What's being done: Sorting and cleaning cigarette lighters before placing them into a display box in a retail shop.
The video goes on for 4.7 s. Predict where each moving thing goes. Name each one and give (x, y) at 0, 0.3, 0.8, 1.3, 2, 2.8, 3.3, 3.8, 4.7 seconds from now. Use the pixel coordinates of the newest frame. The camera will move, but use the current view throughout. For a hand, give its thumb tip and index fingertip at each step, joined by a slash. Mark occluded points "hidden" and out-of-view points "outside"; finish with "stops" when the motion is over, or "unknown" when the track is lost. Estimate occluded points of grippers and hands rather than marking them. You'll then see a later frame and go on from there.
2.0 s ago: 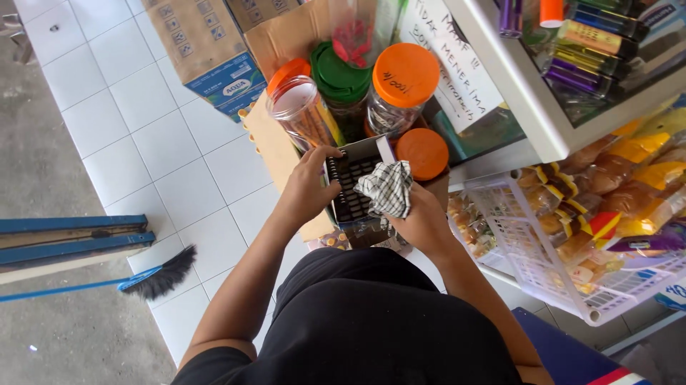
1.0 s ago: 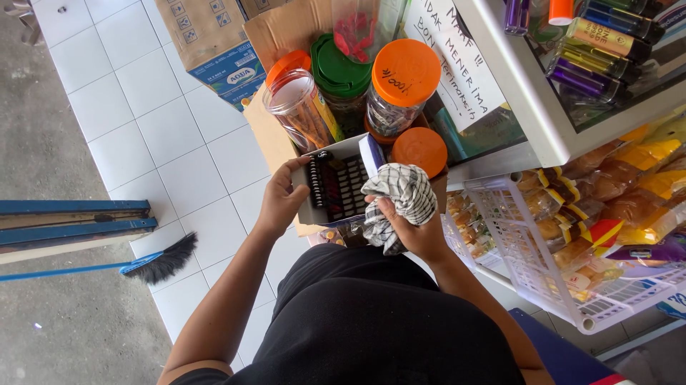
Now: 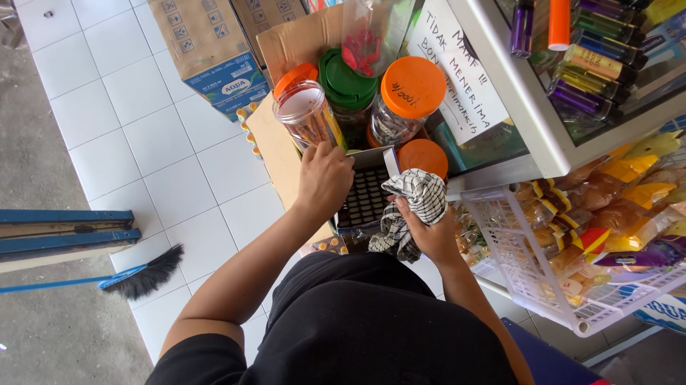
black-and-white checked cloth: (412, 205) (408, 204) (411, 203) (435, 208) (464, 235) (554, 262) (566, 280) (500, 231) (363, 188)
lighter display box with black grid: (364, 192) (369, 189) (368, 192) (384, 189) (384, 189) (384, 189) (384, 189) (392, 194) (360, 181)
yellow translucent lighter: hidden hidden hidden (412, 198) (465, 197) outside (683, 74) (667, 67) (667, 67)
left hand: (353, 171)/(353, 163) (346, 165)/(346, 157) (353, 154)/(348, 145) (416, 209)/(413, 195) (475, 215)/(491, 203) outside (661, 77)/(659, 69) (388, 184)/(380, 151) (335, 198)/(338, 171)
right hand: (398, 201)/(394, 193) (396, 201)/(395, 193) (398, 200)/(395, 189) (414, 220)/(415, 204) (469, 214)/(467, 197) (575, 255)/(592, 232) (600, 274)/(616, 253) (491, 233)/(503, 210) (345, 213)/(363, 202)

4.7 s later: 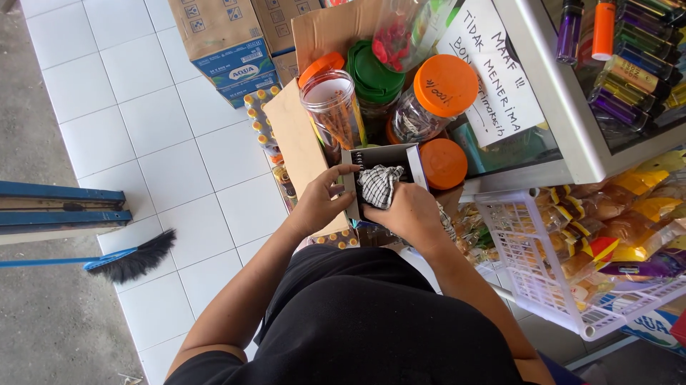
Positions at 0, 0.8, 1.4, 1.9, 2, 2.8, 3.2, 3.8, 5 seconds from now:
black-and-white checked cloth: (382, 187) (445, 201) (472, 211) (485, 234) (491, 235) (530, 248) (598, 271) (609, 284) (504, 235)
lighter display box with black grid: (381, 180) (383, 179) (383, 179) (383, 179) (383, 179) (383, 179) (383, 179) (383, 179) (390, 190)
red translucent lighter: hidden (414, 189) (444, 194) (486, 215) (495, 213) (541, 206) (625, 97) (596, 16) hidden
left hand: (353, 195)/(357, 168) (400, 207)/(413, 194) (426, 213)/(436, 206) (466, 216)/(467, 198) (480, 220)/(482, 201) (542, 212)/(551, 194) (583, 111)/(644, 82) (563, 26)/(603, 5) (354, 200)/(364, 191)
right hand: (362, 210)/(380, 201) (425, 178)/(429, 170) (509, 186)/(485, 176) (471, 226)/(477, 205) (467, 235)/(475, 216) (503, 256)/(509, 238) (590, 258)/(615, 241) (615, 269)/(635, 256) (496, 232)/(497, 209)

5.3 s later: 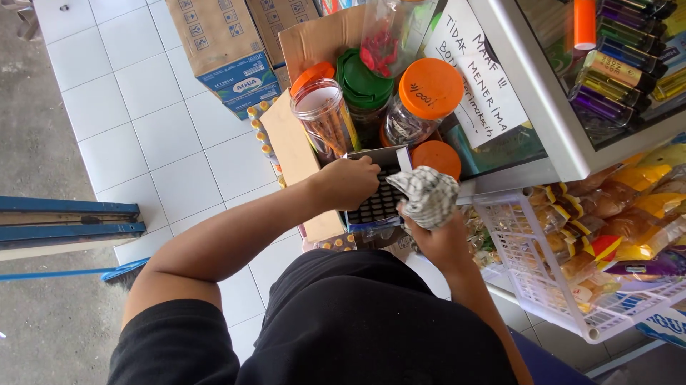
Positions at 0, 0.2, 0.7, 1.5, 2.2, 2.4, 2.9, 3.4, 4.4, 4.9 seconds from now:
black-and-white checked cloth: (424, 198) (419, 195) (422, 202) (445, 197) (545, 251) (547, 259) (523, 243) (413, 206) (438, 221) (490, 214)
lighter display box with black grid: (377, 192) (376, 194) (381, 190) (381, 190) (381, 190) (381, 190) (381, 190) (378, 184) (390, 179) (390, 179)
blue translucent lighter: hidden hidden hidden hidden (537, 26) (549, 9) (552, 0) stops
red translucent lighter: hidden hidden hidden hidden hidden hidden hidden hidden (421, 196) (452, 189)
left hand: (355, 191)/(357, 186) (359, 187)/(358, 179) (403, 191)/(395, 188) (421, 218)/(417, 212) (513, 41)/outside (525, 20)/outside (416, 130)/(421, 122) (345, 191)/(348, 188) (419, 192)/(427, 174) (438, 207)/(447, 196)
right hand: (403, 211)/(407, 197) (396, 209)/(398, 196) (398, 204)/(402, 194) (433, 198)/(438, 183) (557, 246)/(559, 221) (571, 250)/(568, 227) (525, 238)/(535, 217) (399, 217)/(401, 208) (421, 214)/(425, 202) (458, 223)/(469, 187)

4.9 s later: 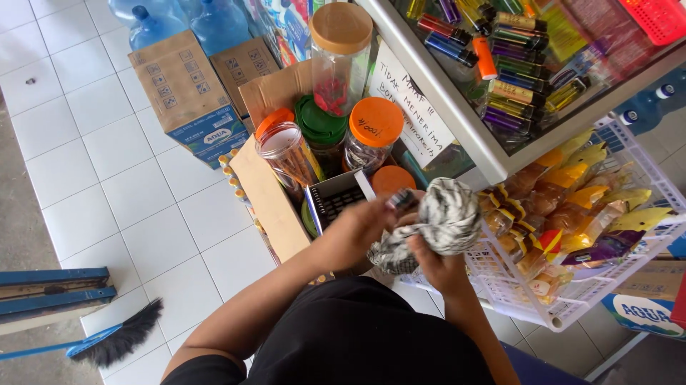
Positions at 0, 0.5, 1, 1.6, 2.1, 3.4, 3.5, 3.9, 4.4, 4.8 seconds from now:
black-and-white checked cloth: (437, 222) (474, 238) (514, 252) (454, 236) (384, 219) (422, 216) (402, 213) (467, 236) (514, 256) (500, 252)
red translucent lighter: (397, 203) (408, 193) (461, 72) (455, 55) stops
red translucent lighter: hidden hidden hidden hidden hidden (379, 210) (383, 206) (400, 190) (471, 72) (461, 65)
left hand: (390, 221)/(398, 211) (401, 209)/(404, 206) (450, 80)/(465, 65) (334, 214)/(336, 195) (313, 210)/(314, 206) (383, 223)/(389, 208) (390, 254)/(393, 247) (392, 191)/(405, 187) (460, 82)/(476, 70) (456, 93)/(473, 75)
right hand: (412, 234)/(417, 201) (497, 227)/(498, 202) (537, 239)/(537, 222) (442, 234)/(450, 213) (375, 231)/(374, 221) (399, 223)/(409, 192) (388, 226)/(388, 218) (484, 225)/(479, 202) (533, 247)/(530, 224) (518, 242)/(517, 219)

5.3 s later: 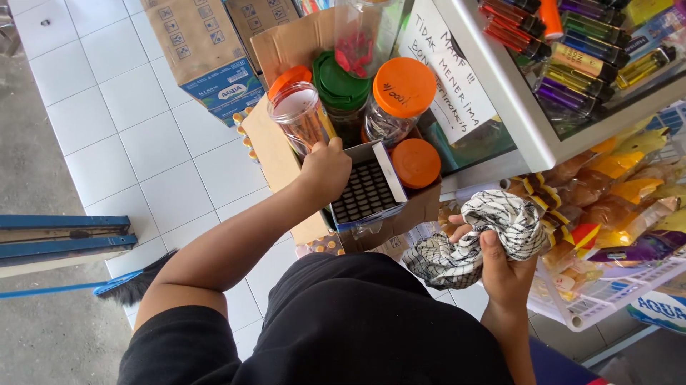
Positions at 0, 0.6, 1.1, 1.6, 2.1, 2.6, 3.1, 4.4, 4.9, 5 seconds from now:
black-and-white checked cloth: (480, 237) (424, 198) (436, 219) (521, 250) (501, 237) (475, 230) (475, 233) (447, 220) (536, 246) (540, 250)
red translucent lighter: hidden hidden (421, 176) (583, 137) (568, 103) stops
red translucent lighter: hidden hidden hidden hidden hidden hidden hidden hidden (500, 119) (542, 83)
left hand: (332, 179)/(334, 170) (405, 208)/(403, 196) (422, 179)/(439, 175) (555, 144)/(610, 118) (521, 124)/(569, 96) (335, 173)/(335, 168) (340, 168)/(333, 161) (428, 242)/(423, 243) (489, 140)/(511, 107) (535, 105)/(562, 60)
right hand: (488, 228)/(484, 209) (397, 215)/(407, 197) (418, 210)/(423, 196) (531, 236)/(539, 225) (501, 226)/(511, 213) (477, 222)/(481, 208) (476, 221)/(481, 209) (438, 219)/(438, 206) (544, 235)/(550, 212) (548, 240)/(553, 218)

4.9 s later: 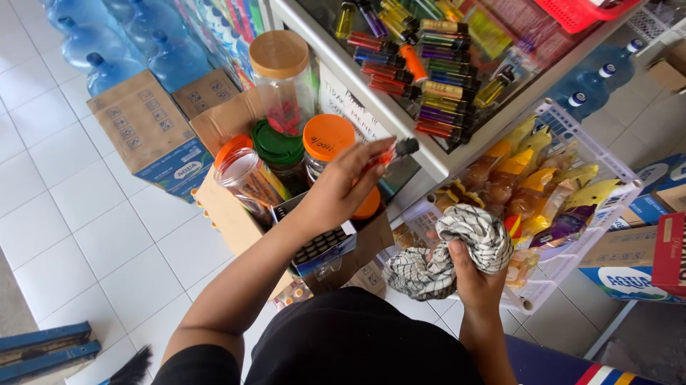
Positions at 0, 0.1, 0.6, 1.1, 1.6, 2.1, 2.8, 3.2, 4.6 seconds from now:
black-and-white checked cloth: (452, 250) (457, 253) (464, 259) (421, 253) (416, 254) (402, 238) (380, 253) (415, 249) (424, 255)
red translucent lighter: (394, 153) (417, 120) (443, 106) stops
red translucent lighter: hidden hidden hidden hidden hidden (327, 217) (334, 209) (394, 256) (431, 90)
left hand: (383, 171)/(393, 143) (410, 138)/(416, 104) (439, 114)/(450, 89) (283, 215)/(288, 212) (284, 211)/(285, 209) (316, 217)/(316, 207) (335, 218)/(352, 214) (389, 267)/(384, 269) (286, 217)/(287, 214)
right hand: (454, 239)/(455, 219) (461, 243)/(461, 224) (468, 246)/(468, 226) (419, 243)/(416, 229) (415, 242)/(412, 230) (387, 246)/(388, 228) (378, 241)/(376, 233) (414, 250)/(412, 231) (425, 247)/(420, 233)

